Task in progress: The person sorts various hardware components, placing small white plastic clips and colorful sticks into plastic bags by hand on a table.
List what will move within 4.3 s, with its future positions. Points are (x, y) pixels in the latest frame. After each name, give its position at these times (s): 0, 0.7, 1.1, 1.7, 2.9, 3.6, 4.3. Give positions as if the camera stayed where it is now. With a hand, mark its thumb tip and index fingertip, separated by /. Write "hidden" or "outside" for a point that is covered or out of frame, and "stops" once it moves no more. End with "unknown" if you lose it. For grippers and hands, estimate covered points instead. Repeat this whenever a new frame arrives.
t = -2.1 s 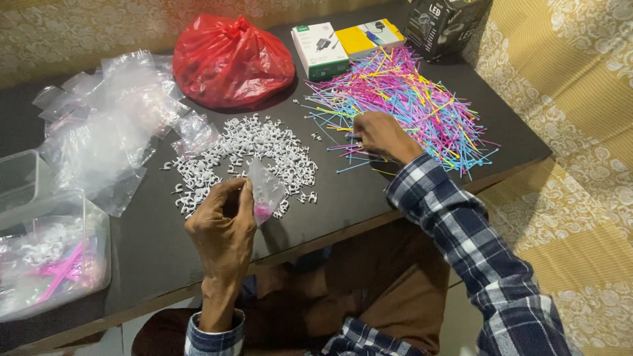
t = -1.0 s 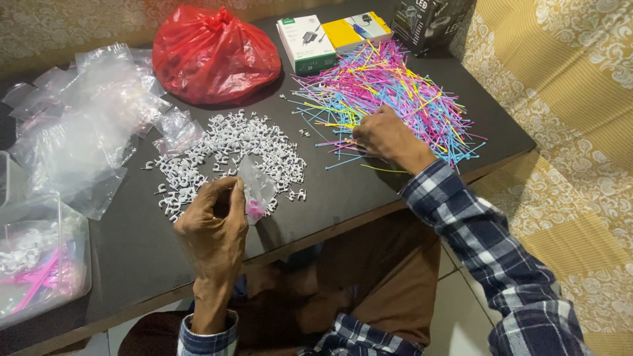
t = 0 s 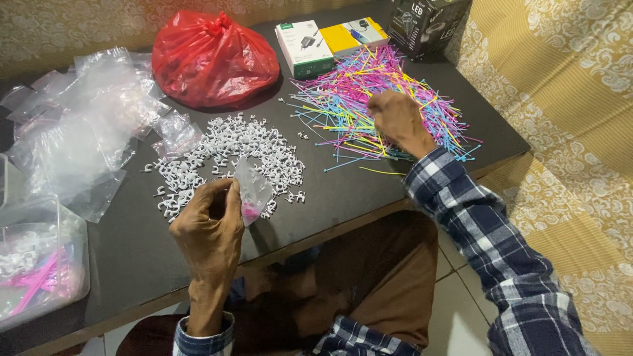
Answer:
clear bag of pink sticks: (252, 192) (250, 195) (252, 192) (255, 209) (196, 218) (139, 222) (133, 226)
pink plastic stick: hidden (359, 127) (343, 106) hidden hidden hidden hidden
left hand: (232, 183)/(235, 184) (230, 185)/(232, 187) (234, 183)/(235, 183) (237, 191)/(241, 186) (183, 208)/(171, 184) (121, 222)/(115, 218) (125, 225)/(115, 223)
right hand: (368, 112)/(364, 109) (351, 120)/(357, 118) (338, 100)/(340, 93) (258, 180)/(252, 185) (207, 200)/(205, 197) (138, 214)/(138, 208) (141, 199)/(141, 205)

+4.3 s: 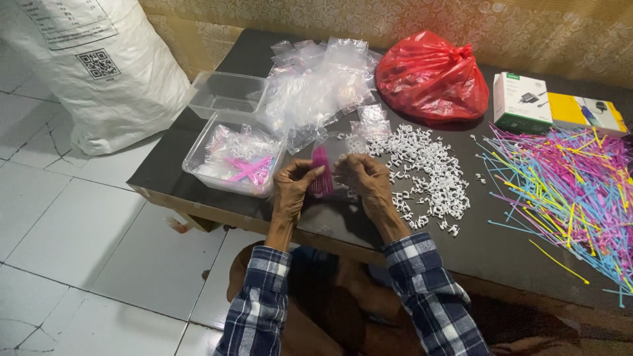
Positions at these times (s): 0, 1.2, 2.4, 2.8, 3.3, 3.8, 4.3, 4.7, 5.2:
clear bag of pink sticks: (330, 171) (339, 179) (324, 181) (317, 165) (225, 149) (234, 155) stops
left hand: (330, 167)/(322, 162) (332, 167)/(330, 167) (313, 166)/(312, 163) (298, 152)/(299, 151) (199, 152)/(195, 153) (203, 162)/(206, 162) stops
right hand: (348, 156)/(342, 160) (334, 178)/(338, 172) (325, 187)/(328, 169) (322, 188)/(322, 178) (244, 147)/(262, 146) (265, 140)/(260, 140) (253, 142)/(252, 144) (262, 142)/(260, 142) (252, 146)/(253, 152)

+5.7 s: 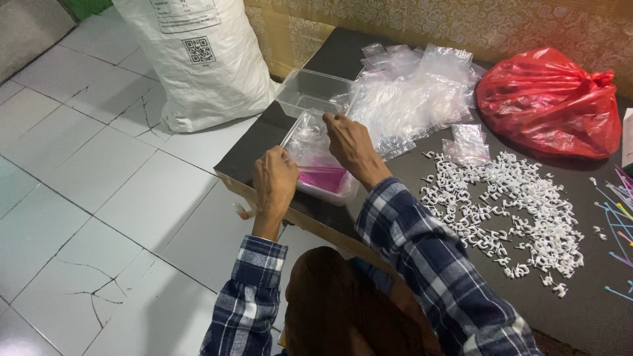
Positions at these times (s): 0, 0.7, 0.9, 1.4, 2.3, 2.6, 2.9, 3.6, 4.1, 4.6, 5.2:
small clear zip bag: hidden hidden hidden hidden (489, 141) (489, 141) (479, 142) (524, 150) (596, 147) (596, 138) (560, 138)
left hand: (289, 163)/(288, 159) (295, 161)/(298, 156) (296, 163)/(293, 154) (289, 161)/(291, 147) (361, 162)/(360, 148) (428, 180)/(433, 167) (433, 181)/(434, 164) (438, 175)/(441, 160) (459, 170)/(460, 162) (478, 158)/(467, 143) (467, 162)/(465, 151)
right hand: (334, 136)/(328, 127) (312, 171)/(315, 137) (314, 173)/(317, 138) (318, 171)/(316, 138) (365, 138)/(362, 126) (449, 153)/(449, 143) (447, 172)/(452, 165) (503, 161)/(499, 151) (524, 146)/(518, 145) (517, 143)/(507, 144) (486, 157)/(488, 157)

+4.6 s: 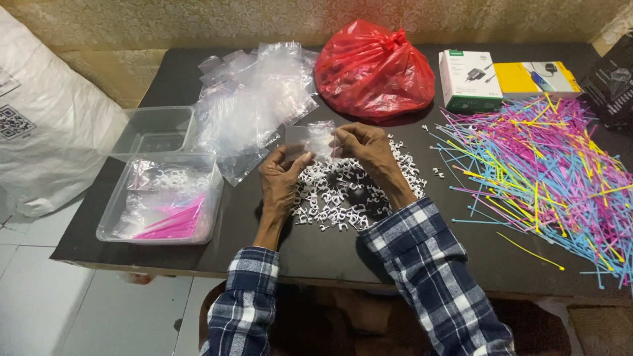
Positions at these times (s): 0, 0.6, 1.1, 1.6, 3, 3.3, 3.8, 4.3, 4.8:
small clear zip bag: (310, 140) (298, 143) (297, 141) (301, 151) (289, 161) (284, 177) (287, 194) (296, 189) (333, 183)
left hand: (313, 153)/(302, 142) (312, 157)/(306, 148) (313, 161)/(310, 158) (315, 164)/(316, 152) (311, 171)/(314, 159) (303, 174)/(315, 166) (301, 173)/(311, 173) (275, 182)/(280, 186) (300, 179)/(306, 185)
right hand: (334, 131)/(331, 133) (319, 150)/(323, 148) (318, 154)/(319, 153) (315, 155)/(313, 156) (334, 159)/(314, 156) (336, 168)/(322, 168) (333, 169)/(310, 158) (353, 155)/(345, 143) (374, 166)/(368, 162)

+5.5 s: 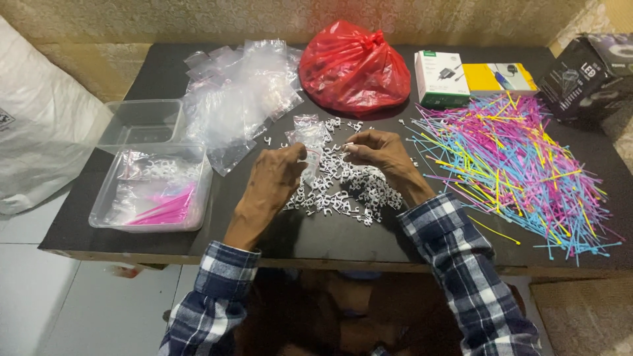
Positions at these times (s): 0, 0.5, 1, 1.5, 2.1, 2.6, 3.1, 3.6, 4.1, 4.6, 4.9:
small clear zip bag: (311, 163) (312, 162) (300, 163) (300, 165) (299, 161) (298, 163) (301, 164) (303, 163) (309, 169) (307, 162) (298, 163)
white plastic clip: (347, 147) (316, 149) hidden hidden hidden hidden hidden hidden hidden hidden hidden
white plastic clip: hidden hidden hidden hidden hidden hidden (345, 174) (339, 159) (311, 146) hidden hidden
left hand: (299, 168)/(301, 164) (306, 164)/(306, 159) (290, 164)/(293, 163) (289, 165)/(292, 169) (292, 165)/(289, 164) (290, 167)/(287, 167) (291, 166)/(291, 170) (293, 168)/(293, 161) (304, 166)/(303, 157) (303, 156)/(307, 152) (292, 158)/(296, 159)
right hand: (347, 149)/(347, 143) (317, 153)/(315, 142) (352, 162)/(342, 151) (345, 174)/(337, 169) (349, 168)/(344, 164) (342, 179)/(337, 178) (348, 179)/(343, 179) (345, 165)/(341, 159) (315, 155)/(307, 141) (320, 157)/(315, 157) (343, 161)/(334, 153)

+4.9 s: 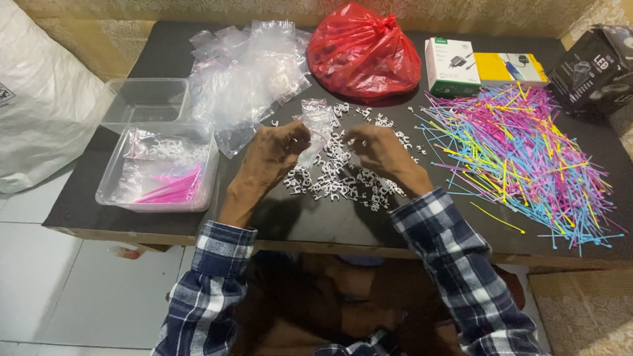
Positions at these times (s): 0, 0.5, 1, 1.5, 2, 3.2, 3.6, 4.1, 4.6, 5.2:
small clear zip bag: (312, 149) (312, 150) (309, 150) (314, 151) (319, 155) (321, 150) (318, 154) (318, 152) (317, 151) (324, 155)
white plastic clip: hidden hidden (344, 151) (352, 144) (323, 136) hidden hidden hidden hidden hidden
white plastic clip: hidden hidden hidden hidden hidden hidden hidden (364, 143) (363, 139) (328, 135)
right hand: (355, 149)/(346, 141) (357, 151)/(352, 152) (351, 152)/(346, 155) (356, 145)/(355, 139) (325, 139)/(328, 130) (363, 152)/(356, 148) (346, 149)/(343, 143) (370, 145)/(363, 145) (368, 143)/(369, 138) (337, 136)/(324, 134)

